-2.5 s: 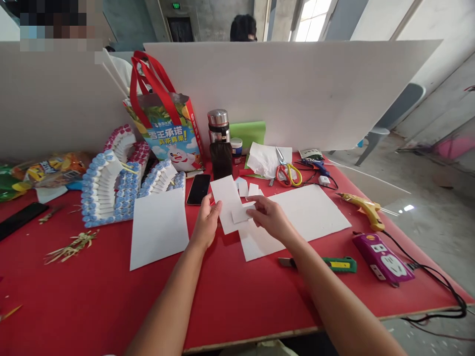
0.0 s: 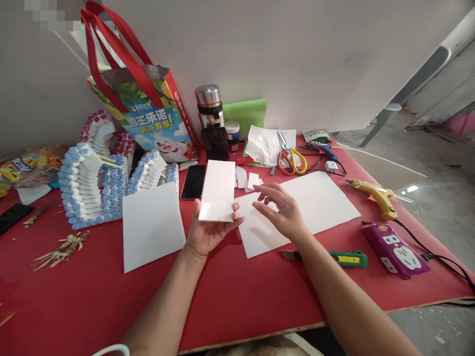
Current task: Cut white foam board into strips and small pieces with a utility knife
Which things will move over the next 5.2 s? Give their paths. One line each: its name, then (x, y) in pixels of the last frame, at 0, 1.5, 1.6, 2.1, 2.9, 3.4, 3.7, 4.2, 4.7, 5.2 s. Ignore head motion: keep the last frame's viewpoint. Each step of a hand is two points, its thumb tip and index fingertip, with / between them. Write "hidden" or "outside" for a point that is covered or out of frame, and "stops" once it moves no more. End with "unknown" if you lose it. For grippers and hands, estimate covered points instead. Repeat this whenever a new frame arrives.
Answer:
small white foam piece: (215, 212) (217, 240) (215, 239) (216, 240) (224, 204) (244, 189) (245, 176) stops
white foam strip: (218, 191) (237, 224) (236, 223) (236, 223) (219, 187) (209, 190) (211, 191) (242, 207) (250, 223) (254, 228)
green utility knife: (332, 258) (332, 258) (332, 258) (332, 258) (332, 258) (332, 258) (332, 258) (332, 258) (320, 256) (326, 261)
left hand: (199, 196)/(229, 195) (221, 213)/(248, 232) (219, 213)/(246, 232) (219, 214)/(246, 231) (215, 198)/(226, 191) (210, 198)/(217, 194) (213, 201)/(218, 201) (250, 226)/(240, 199) (246, 237)/(239, 197) (253, 260)/(252, 219)
right hand: (257, 203)/(254, 188) (278, 215)/(251, 183) (277, 215)/(250, 183) (277, 212)/(251, 182) (234, 195)/(238, 177) (246, 197)/(245, 190) (256, 181)/(253, 168) (285, 204)/(279, 190) (323, 254)/(309, 234) (341, 276)/(313, 253)

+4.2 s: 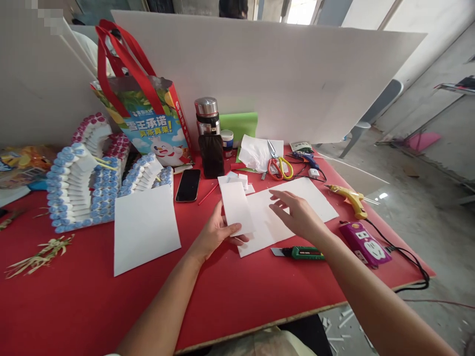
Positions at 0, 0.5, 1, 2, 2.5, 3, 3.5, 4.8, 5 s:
white foam strip: (236, 208) (243, 222) (246, 228) (244, 240) stops
green utility knife: (304, 253) (311, 254) (318, 260) (300, 218) (258, 213) (256, 218) (254, 220) stops
left hand: (243, 224)/(234, 200) (239, 235)/(233, 199) (245, 258)/(245, 220) (244, 272)/(244, 236) (249, 269)/(244, 246) (249, 271)/(244, 251) (237, 269)/(228, 245) (228, 247)/(233, 233) (229, 247)/(233, 234)
right hand: (274, 204)/(268, 192) (307, 249)/(295, 232) (323, 269)/(299, 249) (291, 218)/(291, 213) (250, 218)/(249, 212) (248, 222)/(244, 212) (248, 223)/(244, 213) (247, 224)/(246, 216) (247, 225)/(247, 217)

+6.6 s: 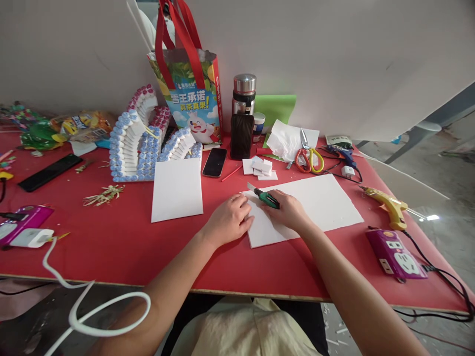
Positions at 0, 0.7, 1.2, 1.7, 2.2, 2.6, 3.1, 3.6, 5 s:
white foam strip: (260, 220) (260, 220) (260, 220) (260, 220) (260, 220) (260, 220) (260, 220) (260, 220) (232, 202)
green utility knife: (272, 201) (271, 201) (270, 200) (292, 199) (282, 207) (280, 207) (286, 225) (305, 278) (301, 212)
left hand: (253, 218)/(251, 216) (263, 226)/(255, 207) (266, 219)/(260, 209) (263, 217)/(259, 200) (263, 208)/(262, 195) (263, 208)/(261, 195) (263, 208)/(261, 200) (262, 207)/(261, 200) (241, 225)/(241, 176)
right hand: (265, 206)/(267, 202) (264, 205)/(267, 203) (265, 205)/(268, 204) (283, 199)/(281, 200) (275, 200)/(268, 186) (272, 202)/(268, 199) (281, 220)/(274, 217) (308, 282)/(291, 243) (292, 223)/(300, 213)

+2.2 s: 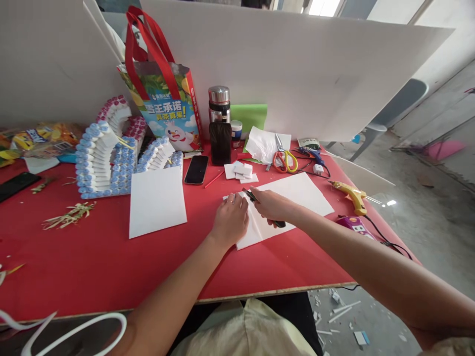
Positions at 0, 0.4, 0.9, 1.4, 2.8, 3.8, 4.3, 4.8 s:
white foam strip: (245, 222) (245, 222) (245, 222) (245, 222) (216, 208) (204, 196) stops
green utility knife: (264, 208) (262, 208) (269, 224) (289, 272) (281, 210) (282, 212) (279, 212) (277, 208)
white foam strip: hidden hidden hidden hidden (235, 217) (235, 216) (248, 211) (257, 214)
left hand: (247, 211)/(245, 198) (246, 210)/(244, 198) (247, 210)/(244, 203) (246, 210)/(244, 203) (226, 229)/(223, 182) (241, 246)/(241, 194) (253, 241)/(249, 185) (263, 243)/(254, 194)
right hand: (257, 201)/(250, 189) (254, 204)/(250, 201) (263, 220)/(258, 218) (292, 275)/(275, 241) (274, 222)/(281, 211) (273, 222)/(280, 210) (271, 225)/(278, 213) (266, 215)/(276, 212)

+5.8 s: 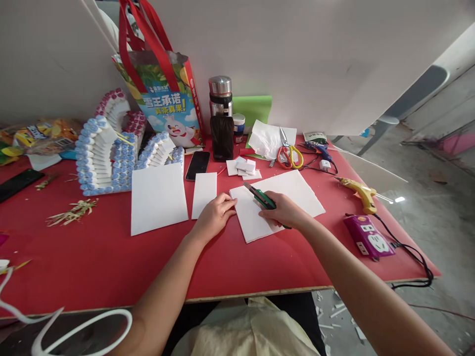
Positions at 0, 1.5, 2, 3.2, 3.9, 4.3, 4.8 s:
green utility knife: (268, 203) (268, 203) (271, 195) (272, 211) (301, 269) (328, 248) (290, 186)
white foam strip: (249, 213) (253, 214) (253, 214) (253, 214) (253, 214) (255, 213) (240, 211)
left hand: (235, 209)/(242, 202) (260, 219)/(249, 201) (263, 227)/(246, 202) (261, 225)/(252, 192) (264, 225)/(252, 194) (266, 241)/(254, 193) (244, 240)/(252, 193)
right hand: (263, 214)/(267, 207) (263, 214)/(263, 206) (269, 203)/(264, 186) (273, 214)/(266, 209) (316, 287)/(292, 245) (324, 258)/(310, 240) (289, 196)/(287, 190)

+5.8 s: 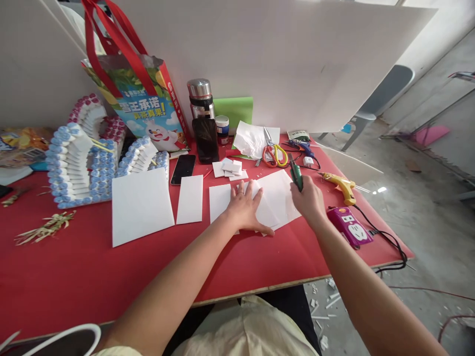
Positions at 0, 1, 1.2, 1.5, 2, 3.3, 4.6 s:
long white foam board: (278, 200) (269, 204) stops
green utility knife: (298, 178) (264, 192) stops
white foam strip: (260, 206) (252, 209) stops
white foam strip: (220, 203) (213, 206) (208, 210) (203, 208) stops
left hand: (271, 235)/(261, 189) (258, 239)/(248, 189) (241, 233)/(235, 190) (238, 226)/(235, 198) (244, 225)/(240, 199) (241, 217)/(240, 199) (260, 215)/(246, 203)
right hand: (291, 186)/(293, 184) (256, 205)/(265, 201) (256, 205)/(266, 202) (258, 205)/(263, 202) stops

